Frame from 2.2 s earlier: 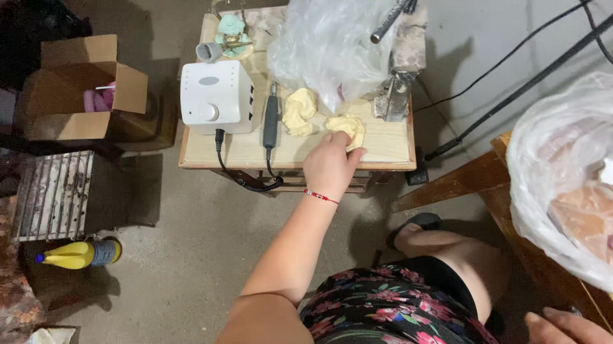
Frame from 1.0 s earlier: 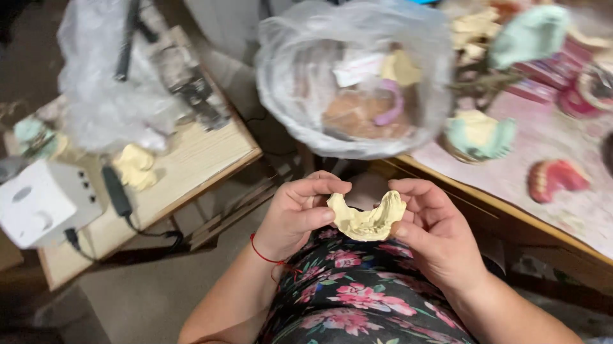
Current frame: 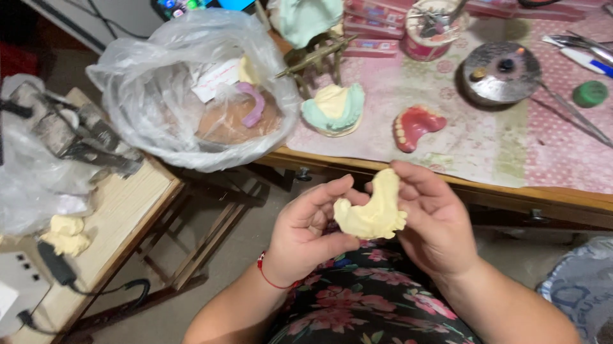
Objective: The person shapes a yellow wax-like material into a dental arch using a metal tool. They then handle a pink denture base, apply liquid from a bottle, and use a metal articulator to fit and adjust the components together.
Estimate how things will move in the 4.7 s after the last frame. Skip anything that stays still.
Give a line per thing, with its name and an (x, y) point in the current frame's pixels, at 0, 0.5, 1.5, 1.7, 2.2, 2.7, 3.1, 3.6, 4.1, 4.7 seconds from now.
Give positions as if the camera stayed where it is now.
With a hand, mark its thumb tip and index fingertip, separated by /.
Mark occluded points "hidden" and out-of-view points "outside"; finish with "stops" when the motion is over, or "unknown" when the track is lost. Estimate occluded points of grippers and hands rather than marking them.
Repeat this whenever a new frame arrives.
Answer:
yellow dental arch cast: (374, 214) (368, 194) (391, 209) (396, 214) (399, 227) (402, 227) (384, 215) (374, 212) (385, 214) (369, 213)
metal scalpel: hidden outside (526, 198) (493, 206) (438, 205) (432, 203) (448, 192) (443, 206) (435, 209) (410, 213)
left hand: (359, 244)/(347, 182) (362, 229)/(358, 196) (369, 228)/(378, 194) (375, 239)/(383, 210) (385, 257)/(385, 233) (388, 255)/(387, 231) (362, 229)/(372, 217) (353, 227)/(358, 205) (370, 232)/(370, 213) (370, 226)/(369, 178)
right hand: (398, 207)/(393, 166) (551, 163)/(540, 160) unknown

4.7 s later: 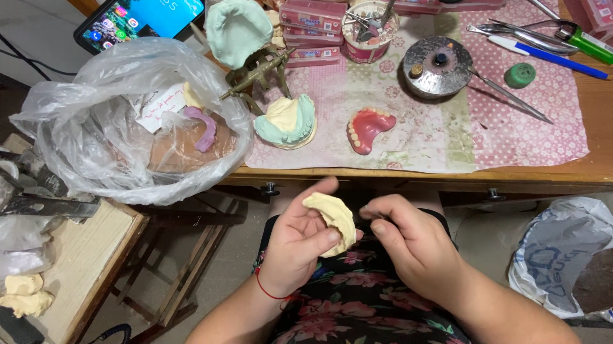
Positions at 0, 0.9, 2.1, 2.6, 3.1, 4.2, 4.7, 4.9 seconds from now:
yellow dental arch cast: (336, 221) (328, 228) (324, 232) (328, 238) (325, 228) (327, 223) (334, 218) (335, 219)
metal scalpel: (372, 216) (360, 234) (361, 233) (358, 231) (357, 224) (371, 206) (381, 197) (385, 197)
left hand: (339, 234)/(332, 185) (336, 231)/(330, 208) (333, 233)/(326, 218) (326, 238)/(325, 232) (330, 228)/(323, 217) (333, 221)/(323, 191) (329, 229)/(325, 181) (332, 232)/(324, 186)
right hand: (377, 222)/(369, 216) (368, 236)/(377, 240) (370, 239)/(381, 240) (365, 237)/(378, 238) (368, 230)/(382, 227) (373, 211)/(376, 201) (388, 209)/(388, 193) (389, 210)/(386, 195)

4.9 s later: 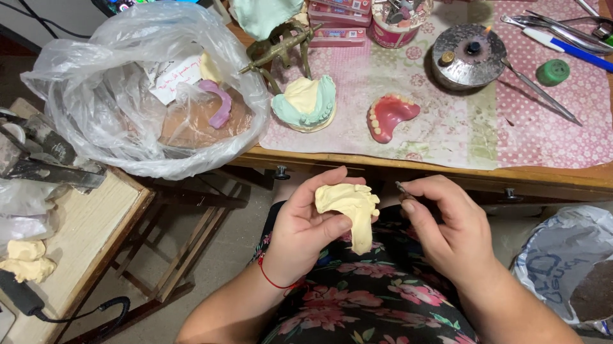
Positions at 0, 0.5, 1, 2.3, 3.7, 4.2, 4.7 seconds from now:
yellow dental arch cast: (351, 209) (346, 206) (345, 206) (336, 201) (338, 206) stops
metal scalpel: (404, 191) (376, 212) (373, 212) (380, 206) (363, 204) (369, 207) (368, 212)
left hand: (348, 222)/(342, 174) (350, 222)/(339, 187) (350, 217)/(341, 185) (325, 199)/(341, 184) (325, 206)/(336, 198) (324, 205)/(340, 198) (327, 207)/(343, 202)
right hand: (407, 204)/(405, 189) (392, 224)/(388, 219) (389, 223)/(381, 220) (381, 212)/(381, 204) (348, 236)/(387, 211) (347, 240)/(392, 215) (349, 239)/(397, 218)

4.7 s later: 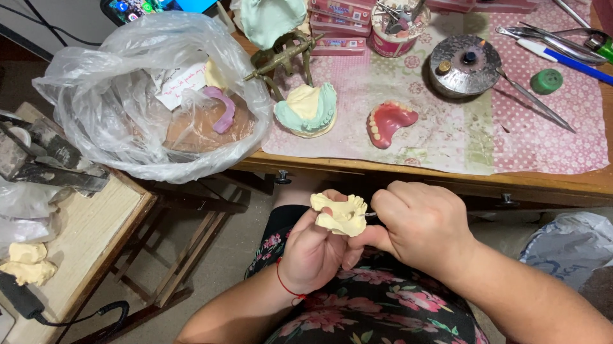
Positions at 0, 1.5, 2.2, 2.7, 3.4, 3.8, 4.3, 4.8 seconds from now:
yellow dental arch cast: (342, 213) (335, 212) (334, 212) (343, 212) (344, 210) (362, 226) (366, 220) (368, 224)
metal scalpel: (370, 214) (367, 222) (363, 224) (377, 209) (411, 210) (404, 196) (404, 189) (413, 206)
left hand: (329, 209)/(345, 205) (318, 206)/(329, 193) (321, 203)/(334, 186) (339, 210)/(343, 191) (346, 222)/(343, 174) (362, 259)/(367, 184) (349, 236)/(343, 171) (337, 220)/(340, 187)
right hand: (351, 241)/(398, 221) (352, 229)/(379, 227) (353, 231)/(380, 222) (405, 223)/(388, 199) (406, 212)/(394, 198) (396, 204)/(380, 194) (395, 204)/(377, 178) (404, 218)/(395, 188)

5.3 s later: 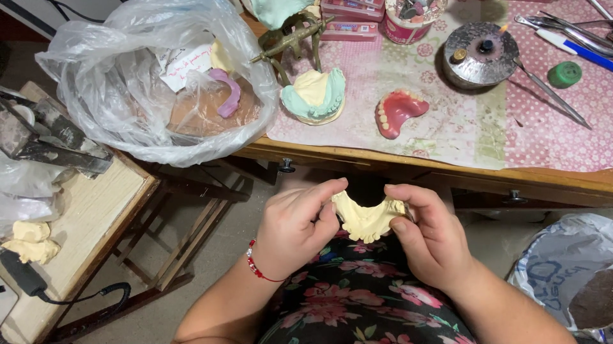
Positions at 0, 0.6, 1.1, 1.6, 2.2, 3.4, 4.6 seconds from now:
yellow dental arch cast: (368, 217) (348, 224) (370, 213) (369, 217) (348, 195) (355, 195) (349, 207)
metal scalpel: (410, 210) (376, 235) (415, 187) (419, 200) (483, 158) (551, 143) (551, 143)
pink horseshoe-shaped partial denture: (232, 92) (232, 92) (232, 92) (232, 92) (232, 92) (227, 101) (332, 190)
left hand: (328, 200)/(342, 185) (317, 205)/(332, 192) (326, 201)/(334, 175) (366, 231)/(361, 180) (354, 223)/(337, 165) (226, 91)/(229, 71) (321, 198)/(302, 197)
right hand: (398, 222)/(394, 190) (374, 235)/(368, 207) (405, 203)/(394, 177) (404, 212)/(401, 183) (467, 177)/(486, 145) (366, 221)/(372, 152) (357, 228)/(351, 167)

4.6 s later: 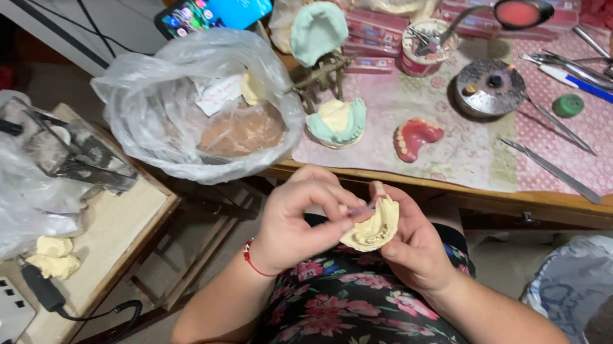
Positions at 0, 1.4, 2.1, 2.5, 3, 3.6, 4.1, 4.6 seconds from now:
yellow dental arch cast: (374, 227) (398, 253) (390, 221) (386, 222) (391, 227) (396, 228) (394, 228) (384, 232)
pink horseshoe-shaped partial denture: (362, 211) (408, 244) (398, 226) (387, 230) (393, 234) (398, 236) (395, 235) (392, 238)
left hand: (351, 219)/(334, 218) (389, 268)/(383, 238) (385, 232)/(395, 231) (372, 236)/(368, 208) (378, 239)/(374, 219) (378, 236)/(378, 221) (379, 242)/(373, 219) (374, 233)/(374, 203)
right hand: (383, 248)/(373, 190) (392, 273)/(399, 235) (397, 237)/(389, 211) (401, 243)/(400, 213) (404, 244)/(404, 219) (407, 247)/(408, 221) (408, 246)/(407, 217) (413, 234)/(394, 192)

